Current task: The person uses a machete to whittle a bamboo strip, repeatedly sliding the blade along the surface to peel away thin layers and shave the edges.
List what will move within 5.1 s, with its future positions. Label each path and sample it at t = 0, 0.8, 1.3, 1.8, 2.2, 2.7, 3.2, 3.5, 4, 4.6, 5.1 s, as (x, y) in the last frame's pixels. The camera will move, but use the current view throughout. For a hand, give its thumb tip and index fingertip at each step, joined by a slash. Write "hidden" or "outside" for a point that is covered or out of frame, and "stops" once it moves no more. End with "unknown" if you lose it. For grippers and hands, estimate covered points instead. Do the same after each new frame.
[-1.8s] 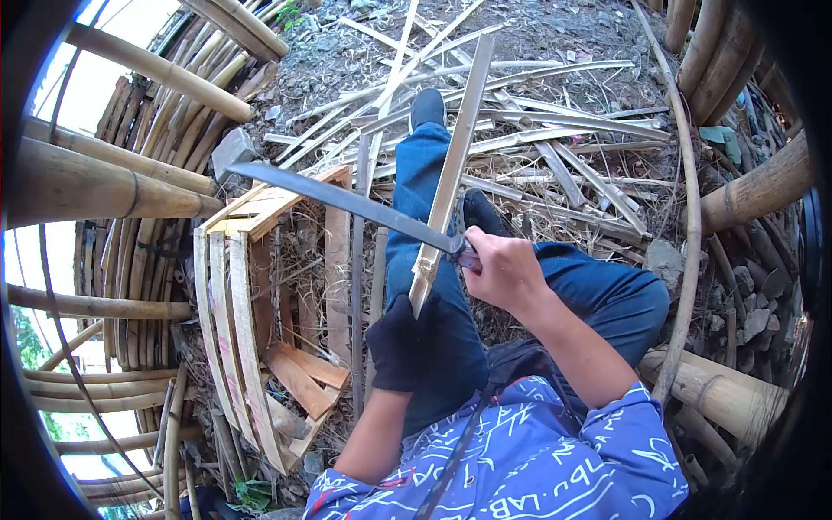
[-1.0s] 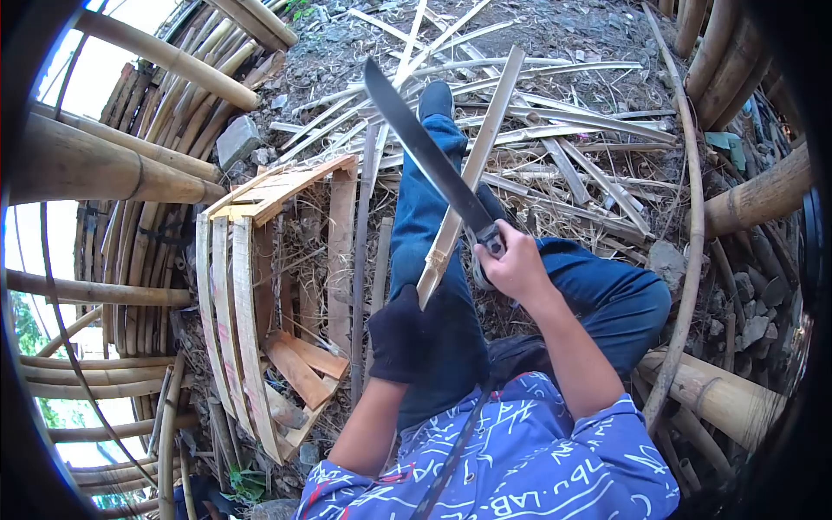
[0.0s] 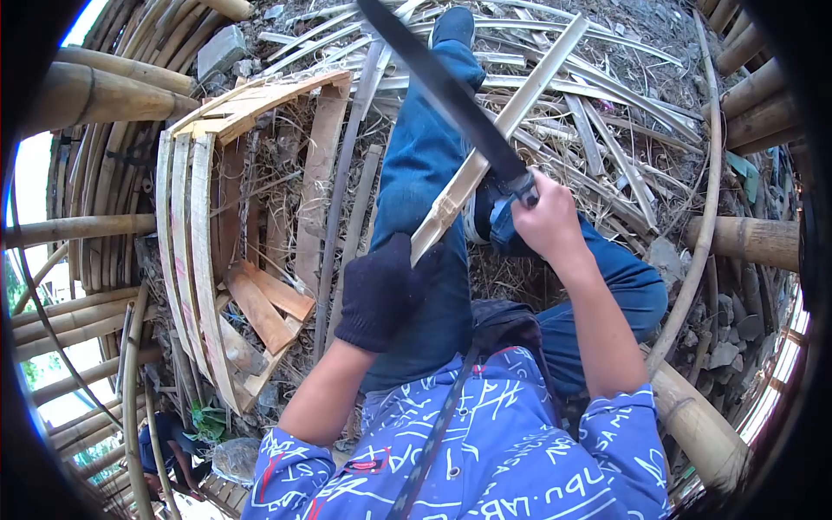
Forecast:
machete with dark blade: (452, 94) (461, 108) (468, 117) (479, 128) (457, 136) (467, 141) (488, 138) (456, 161) (450, 159) (484, 147) (458, 165)
long pale bamboo strip: (498, 131) (493, 135) (490, 137) (479, 141) (484, 144) (478, 147) (467, 151) (463, 152) stops
right hand: (519, 195)/(523, 186) (520, 204)/(521, 191) (506, 206)/(506, 198) (512, 225)/(510, 214) (533, 224)/(534, 212) (528, 232)/(523, 218) (528, 230)/(520, 218) (511, 246)/(505, 237) (517, 241)/(512, 234) (511, 232)/(503, 222) (505, 246)/(498, 237)

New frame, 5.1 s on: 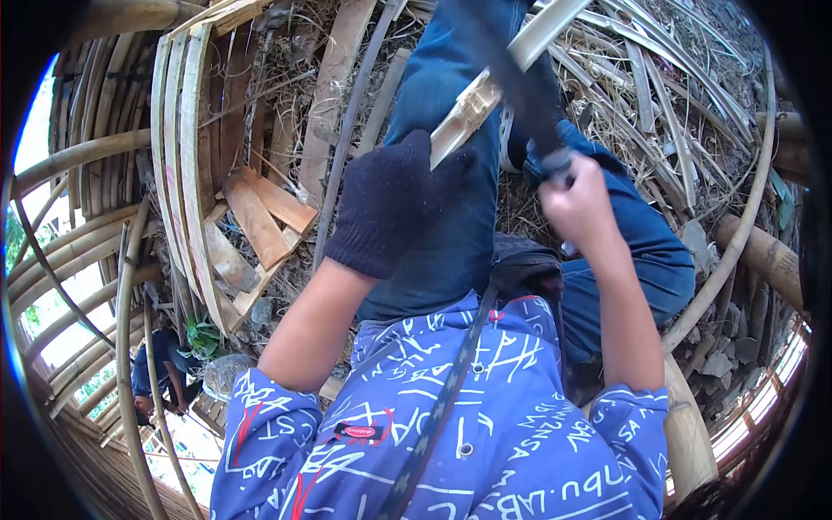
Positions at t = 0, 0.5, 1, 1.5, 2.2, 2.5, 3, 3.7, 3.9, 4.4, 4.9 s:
machete with dark blade: (507, 71) (473, 72) (486, 45) (491, 57) (446, 59) (504, 37) (462, 46) outside outside outside (456, 18)
long pale bamboo strip: (515, 56) (518, 60) (536, 30) (552, 20) (559, 31) (549, 30) (555, 28) (574, 20) (583, 17) (577, 33) (564, 55)
left hand: (466, 158)/(415, 162) (469, 154)/(416, 159) (457, 157)/(410, 158) (456, 156)/(412, 154) (440, 162)/(416, 158) (439, 161)/(416, 161) (449, 158)/(420, 161) (428, 159)/(420, 141) (443, 162)/(424, 148) (458, 157)/(432, 155) (460, 169)/(424, 173)
right hand: (550, 177)/(542, 165) (552, 174)/(554, 173) (538, 192)/(535, 183) (530, 203)/(537, 201) (522, 200)/(538, 190) (538, 184)/(555, 183) (514, 198)/(537, 192) (653, 145)/(676, 143) (680, 115)/(697, 112) (600, 77)/(610, 78) (592, 83)/(598, 80)

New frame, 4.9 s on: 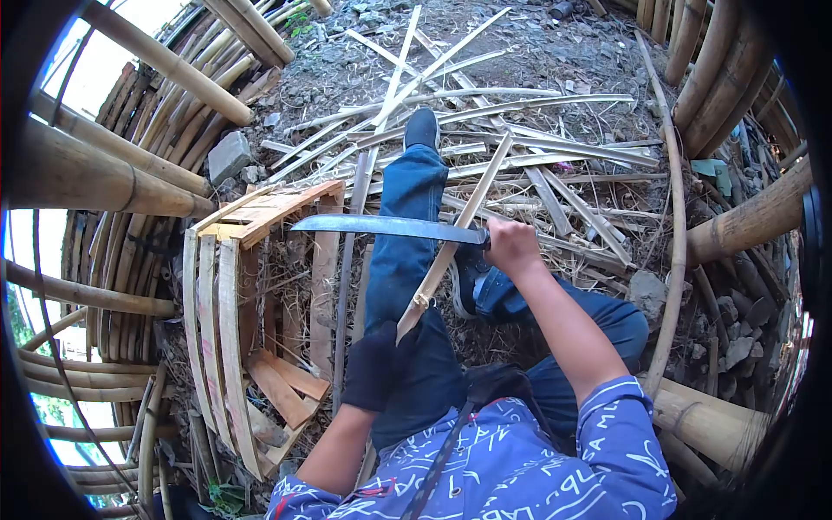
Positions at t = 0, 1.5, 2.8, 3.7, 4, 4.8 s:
machete with dark blade: (393, 226) (535, 143) (390, 198) (419, 163) (454, 136) (517, 163)
long pale bamboo strip: (456, 234) (442, 213) (428, 221) (422, 221) (429, 220) (429, 201)
left hand: (413, 329)/(394, 337) (397, 324)/(380, 331) (406, 320)/(383, 331) (401, 319)/(381, 329) (397, 325)/(378, 328) (388, 323)/(369, 331)
right hand: (492, 234)/(494, 229) (509, 229)/(520, 240) (479, 208)/(485, 198) (494, 182)/(499, 172) (529, 157)/(533, 155) (529, 206)/(534, 208)

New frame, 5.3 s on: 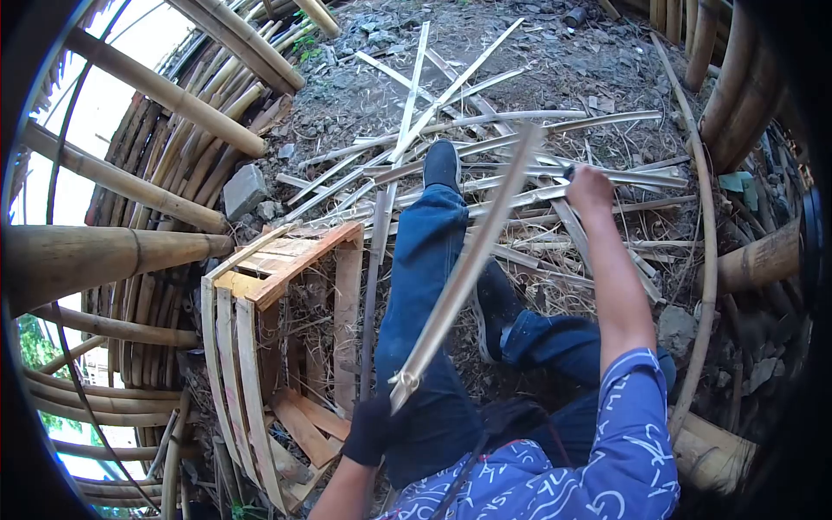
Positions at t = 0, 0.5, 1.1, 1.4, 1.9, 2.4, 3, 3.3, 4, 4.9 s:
machete with dark blade: (514, 159) (579, 172) (429, 209) (468, 151) (460, 157) (490, 173) (600, 266) (620, 275) (625, 296) (600, 266)
long pale bamboo strip: (471, 264) (453, 254) (459, 263) (457, 270) (464, 259) (459, 253) (484, 259) (573, 261) (610, 257) (612, 293)
left hand: (413, 396)/(399, 393) (410, 387)/(392, 392) (412, 391)/(396, 392) (413, 388)/(399, 390) (416, 386)/(398, 393) (411, 386)/(395, 390) (423, 394)/(408, 390) (470, 407)/(472, 399) (486, 400)/(503, 411) (500, 434)/(501, 429)
right hand: (579, 176)/(581, 174) (571, 260)/(577, 267) (526, 244)/(530, 239) (536, 196)/(538, 196) (536, 208)/(537, 204) (553, 232)/(558, 230) (567, 361)/(577, 361) (578, 382)/(587, 384) (573, 406)/(585, 404) (563, 423)/(575, 425)

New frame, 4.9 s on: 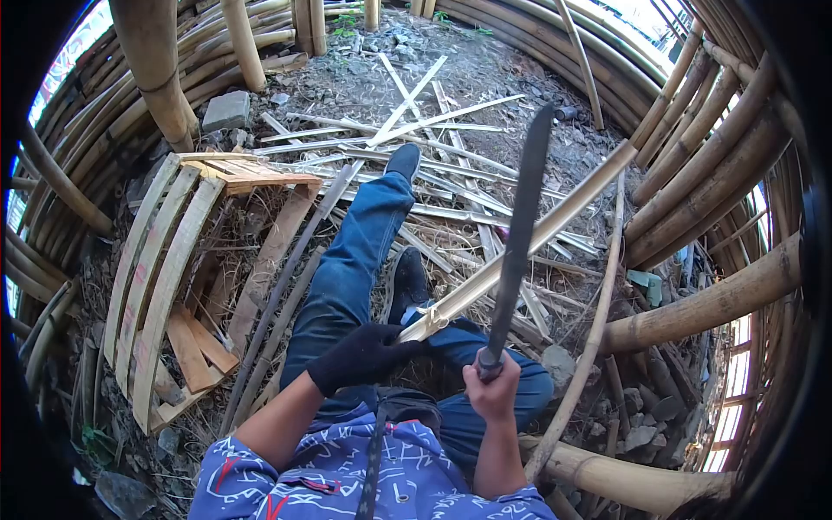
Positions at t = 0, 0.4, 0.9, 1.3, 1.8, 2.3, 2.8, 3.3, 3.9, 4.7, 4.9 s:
machete with dark blade: (520, 237) (516, 244) (464, 258) (414, 253) (348, 245) (405, 230) (367, 237) (341, 267) (490, 230) (500, 257) (464, 243)
long pale bamboo strip: (526, 247) (513, 249) (473, 248) (430, 239) (431, 263) (406, 261) (408, 252) (398, 252) (405, 241) (415, 243) (420, 248)
left hand: (420, 344)/(416, 350) (414, 342)/(400, 344) (376, 337)/(372, 335) (347, 339)/(341, 335) (334, 334)/(331, 337) (324, 338)/(326, 338) (330, 324)/(321, 337) (334, 327)/(325, 336) (328, 320)/(323, 335) (334, 327)/(331, 327) (338, 325)/(336, 321)
right hand: (468, 361)/(478, 364) (461, 366)/(475, 369) (435, 364)/(449, 372) (424, 354)/(439, 361) (426, 313)/(431, 306) (473, 278)/(481, 270) (438, 296)/(443, 290) (423, 291)/(435, 276) (504, 276)/(511, 277) (451, 328)/(457, 335) (431, 323)/(436, 328)

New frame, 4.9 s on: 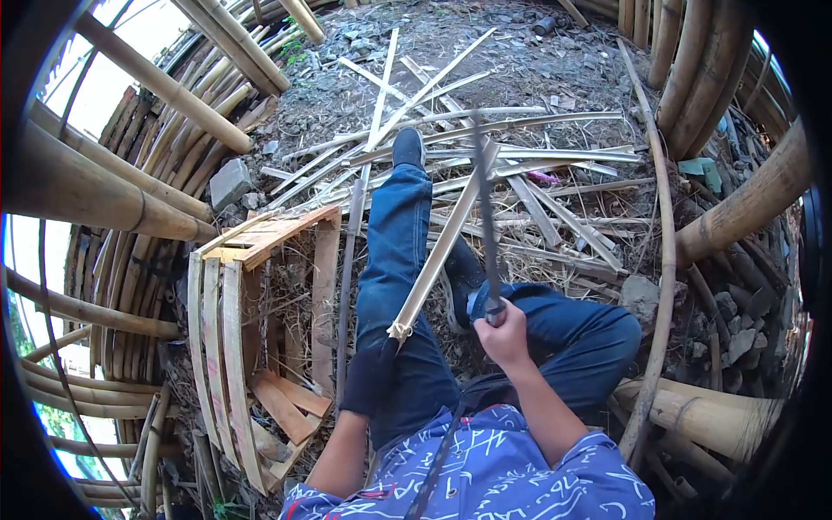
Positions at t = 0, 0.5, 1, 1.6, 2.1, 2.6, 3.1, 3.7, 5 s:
machete with dark blade: (487, 218) (367, 265) (348, 267) (341, 287) (394, 165) (346, 269) (378, 202) (489, 155) (359, 301)
long pale bamboo strip: (447, 239) (441, 249) (422, 245) (416, 239) (413, 238) (411, 245) (409, 252) (415, 234) (425, 316)
left hand: (395, 348)/(393, 343) (399, 341)/(395, 349) (386, 343)/(370, 341) (386, 336)/(371, 329) (387, 336)/(371, 328) (391, 335)/(372, 326) (393, 337)/(376, 325) (386, 343)/(366, 341) (390, 423)/(381, 416)
right hand: (483, 315)/(490, 319) (450, 307)/(455, 302) (437, 303)/(440, 297) (437, 282)/(440, 276) (451, 229)/(453, 227) (441, 273)/(443, 262) (455, 223)/(459, 219) (510, 189)/(518, 188) (457, 308)/(462, 304)

